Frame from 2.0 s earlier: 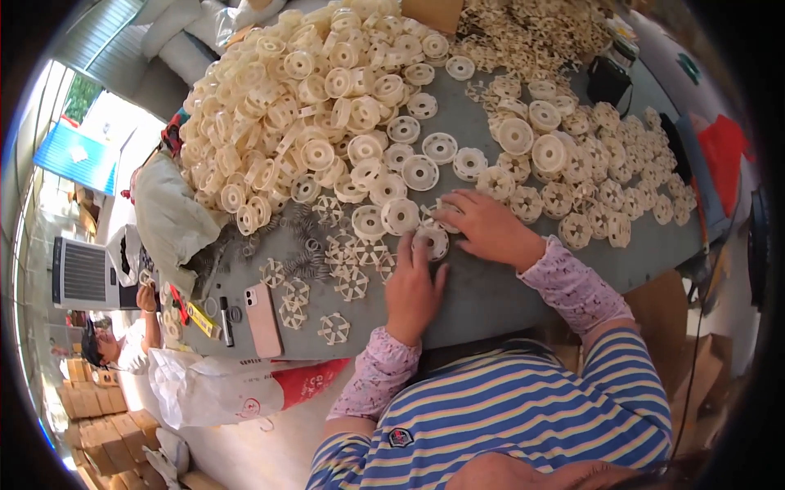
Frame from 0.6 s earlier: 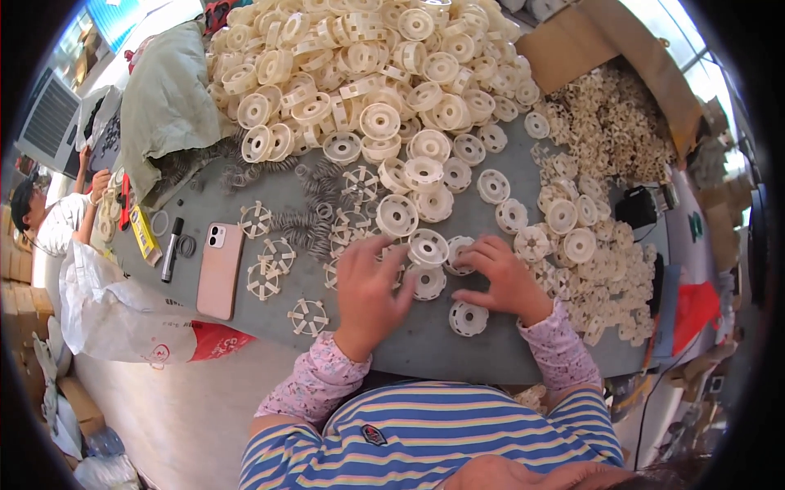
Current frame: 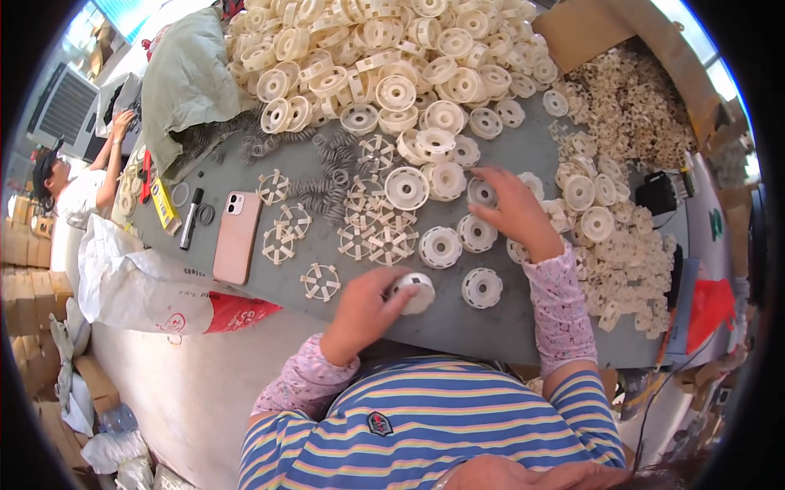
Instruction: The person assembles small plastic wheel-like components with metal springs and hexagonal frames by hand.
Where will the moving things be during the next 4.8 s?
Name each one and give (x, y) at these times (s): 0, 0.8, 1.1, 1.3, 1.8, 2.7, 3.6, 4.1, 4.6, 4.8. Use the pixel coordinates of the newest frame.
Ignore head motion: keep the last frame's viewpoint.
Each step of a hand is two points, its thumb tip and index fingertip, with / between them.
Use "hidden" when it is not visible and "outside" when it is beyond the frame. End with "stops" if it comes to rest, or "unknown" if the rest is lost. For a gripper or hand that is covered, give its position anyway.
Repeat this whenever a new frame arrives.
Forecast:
hexagonal plastic frame: hidden (378, 126) (373, 148) hidden hidden hidden hidden hidden hidden hidden
metal coil spring: hidden hidden hidden hidden hidden (462, 340) (436, 295) (427, 280) hidden hidden
metal coil spring: hidden hidden hidden hidden hidden (509, 308) (487, 288) stops
left hand: (414, 289)/(407, 267) (380, 255)/(374, 232) (363, 239)/(352, 217) (366, 247)/(365, 232) (388, 259)/(392, 250) (459, 334)/(469, 327) (432, 304)/(436, 280) (426, 294)/(427, 264) (402, 269)/(399, 253) (360, 246)/(347, 215)
right hand: (473, 202)/(477, 169) (386, 136)/(377, 120) (387, 153)/(376, 128) (392, 162)/(375, 143) (392, 143)/(381, 133) (507, 319)/(512, 292) (493, 302)/(502, 278) (480, 248)/(483, 229) (454, 264)/(451, 239) (450, 246)/(448, 227)

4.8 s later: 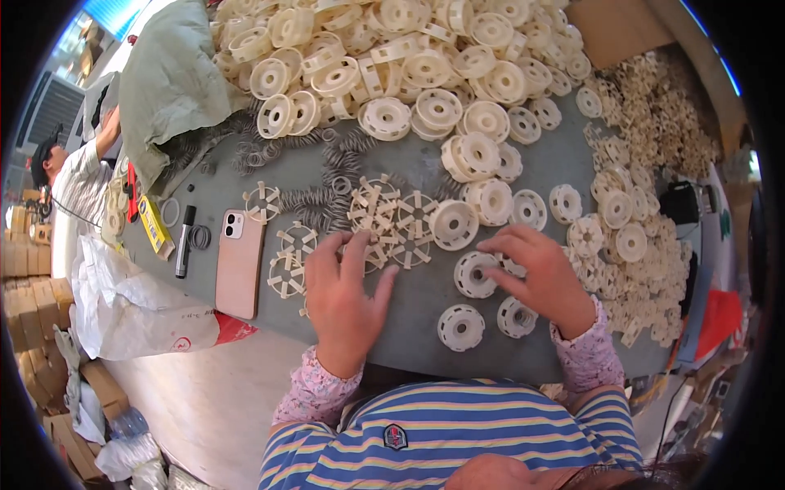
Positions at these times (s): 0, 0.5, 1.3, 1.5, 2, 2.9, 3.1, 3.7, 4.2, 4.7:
white plastic wheel: (454, 225) (454, 225) (454, 225) (454, 225) (454, 225) (454, 225) (454, 225) (454, 225) (454, 225) (472, 227)
metal coil spring: hidden hidden (480, 200) (456, 328) (422, 314) (479, 344) (478, 344) (490, 334) (463, 328) (465, 332)
left hand: (386, 271)/(371, 238) (412, 273)/(409, 241) (410, 281)/(408, 257) (464, 343)/(465, 303) (425, 321)/(426, 292) (470, 359)/(482, 334) (470, 360)/(481, 334) (474, 335)/(480, 321) (467, 343)/(469, 318) (469, 353)/(467, 307)
right hand: (489, 273)/(487, 251) (424, 170)/(414, 158) (457, 227)/(465, 202) (483, 341)/(485, 319) (486, 285)/(488, 275) (487, 354)/(482, 337) (489, 350)/(478, 336) (491, 348)/(506, 323) (508, 336)/(518, 317) (483, 229)/(472, 203)

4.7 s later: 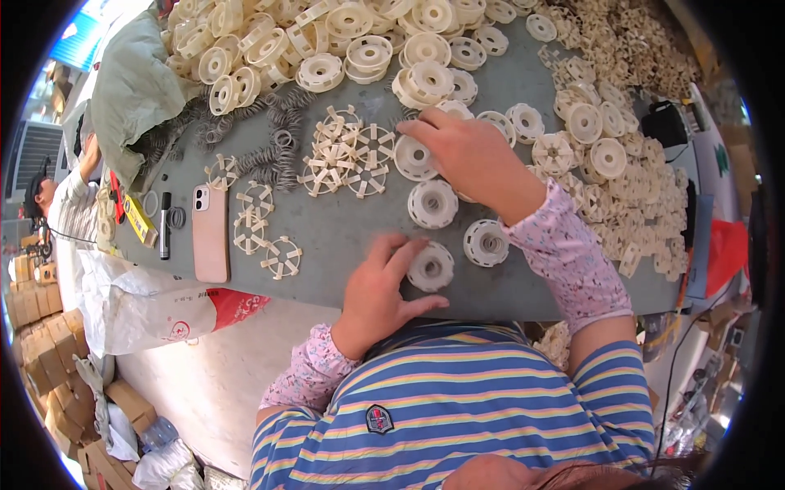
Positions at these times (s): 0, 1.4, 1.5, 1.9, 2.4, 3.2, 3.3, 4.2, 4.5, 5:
white plastic wheel: (486, 243) (514, 253) (514, 252) (514, 251) (514, 251) (514, 251) (505, 239) (523, 208) stops
white plastic wheel: (428, 266) (461, 242) stops
white plastic wheel: (416, 157) (438, 204) (439, 203) (440, 201) (450, 201) (478, 201) stops
white plastic wheel: (495, 129) (495, 129) (495, 129) (495, 129) (497, 130) (377, 271) (401, 270) (411, 239) stops
white plastic wheel: (525, 122) (525, 122) (525, 122) (525, 122) (520, 120) (543, 276) (529, 274) (533, 251) stops
white plastic wheel: (453, 113) (453, 113) (453, 113) (453, 113) (453, 113) (453, 113) (453, 113) (501, 108) (563, 254) (499, 291)
white plastic wheel: hidden hidden hidden hidden hidden hidden hidden (448, 124) (453, 123) (454, 291)
left hand: (439, 291)/(426, 240) (422, 231)/(411, 196) (422, 230)/(411, 195) (422, 228)/(409, 191) (504, 153)/(500, 118) (405, 312)/(357, 244) (426, 307)/(387, 234) (452, 148)/(439, 110) (459, 155)/(445, 105) (452, 330)/(449, 266)
right hand: (432, 159)/(414, 134) (521, 266)/(526, 246) (525, 265)/(533, 249) (516, 265)/(529, 254) (526, 129)/(520, 93) (506, 299)/(539, 239) (490, 292)/(525, 231) (481, 139)/(504, 94) (541, 283)/(565, 230) (482, 320)/(506, 280)

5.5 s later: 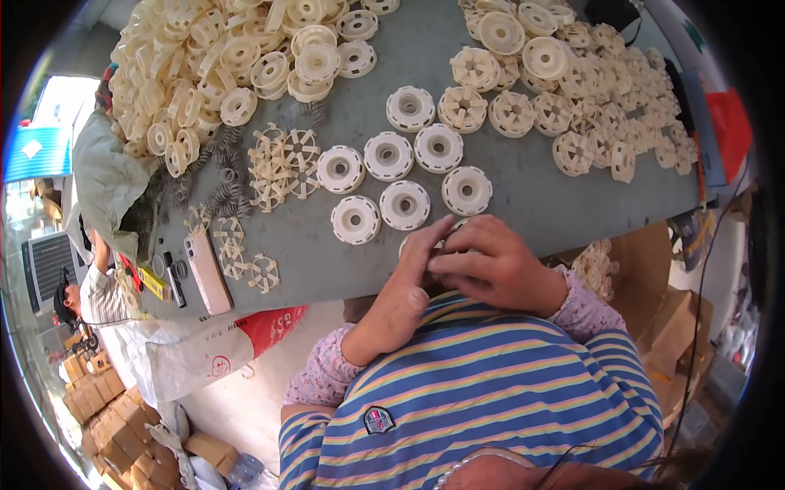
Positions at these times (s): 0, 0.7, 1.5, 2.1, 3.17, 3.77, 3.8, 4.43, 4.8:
bunch of metal springs: hidden hidden (200, 188) (417, 259) (413, 300) (413, 284) (415, 287) (417, 309) (417, 311)
left hand: (422, 289)/(444, 219) (250, 222)/(239, 216) (181, 195)/(176, 181) (395, 239)/(414, 238) (407, 290)/(418, 281) (408, 288)/(417, 268) (411, 290)/(419, 268) (431, 320)/(426, 280) (422, 317)/(416, 293)
right hand: (449, 283)/(438, 263) (480, 202)/(481, 190) (511, 198)/(512, 181) (441, 270)/(435, 248) (490, 248)/(489, 238) (479, 264)/(481, 251) (474, 272)/(475, 256) (446, 316)/(430, 293) (446, 322)/(434, 303)

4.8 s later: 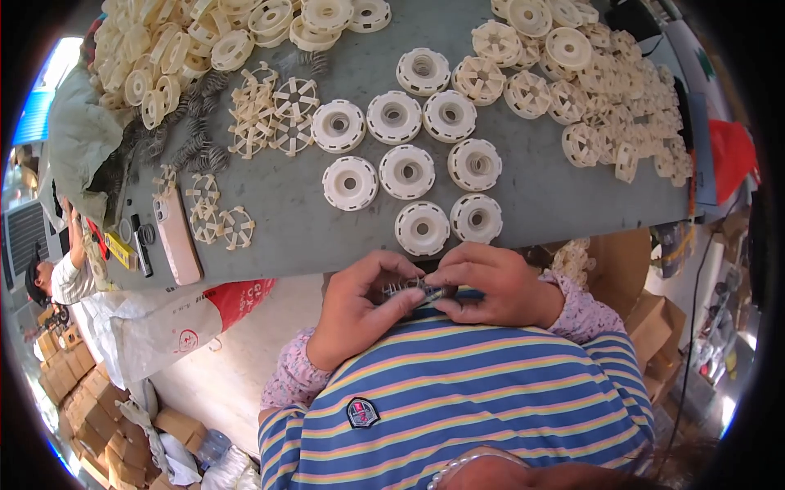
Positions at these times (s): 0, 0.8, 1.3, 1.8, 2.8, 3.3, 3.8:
bunch of metal springs: (411, 290) (410, 286) (420, 278) (386, 258) (390, 247) stops
left hand: (414, 297)/(408, 270) (408, 293)/(418, 253) (410, 277)/(410, 271) (370, 243)/(386, 245) (381, 241)/(388, 238) (378, 244)/(382, 238) (396, 253)/(396, 236)
right hand: (442, 304)/(433, 283) (442, 299)/(431, 268) (447, 293)/(436, 283) (442, 257)/(435, 238) (436, 239)/(426, 223) (488, 215)/(486, 197) (483, 238)/(483, 220)

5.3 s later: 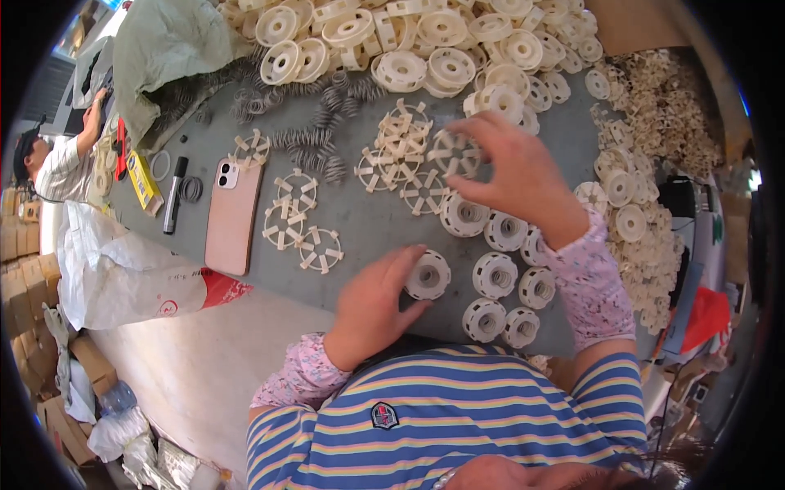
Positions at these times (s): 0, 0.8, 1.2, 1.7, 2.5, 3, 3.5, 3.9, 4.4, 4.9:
white plastic wheel: (465, 212) (465, 212) (465, 212) (450, 237) (426, 276) (414, 288) stops
white plastic wheel: (426, 274) (401, 288) (401, 289) (412, 281) (384, 228) stops
hexagonal plastic frame: (456, 153) (431, 280) (403, 286) (412, 278) (384, 225) stops
hexagonal plastic frame: (423, 192) (423, 192) (423, 192) (425, 195) (486, 164) (501, 191) (453, 271) (420, 292) (455, 272) (455, 274)
hexagonal plastic frame: hidden hidden hidden hidden (460, 146) (454, 180) stops
left hand: (426, 305)/(422, 250) (397, 310)/(389, 269) (392, 306)/(386, 268) (408, 304)/(393, 254) (432, 303)/(427, 247) (419, 310)/(414, 276) (414, 310)/(413, 277) (410, 313)/(392, 269) (412, 309)/(411, 281) (414, 309)/(410, 281)
right hand: (458, 187)/(457, 134) (444, 299)/(435, 250) (419, 315)/(406, 275) (431, 219)/(430, 180) (486, 186)/(488, 141) (504, 216)/(509, 166) (466, 293)/(454, 243) (443, 315)/(420, 274) (468, 293)/(461, 245) (466, 296)/(458, 247)

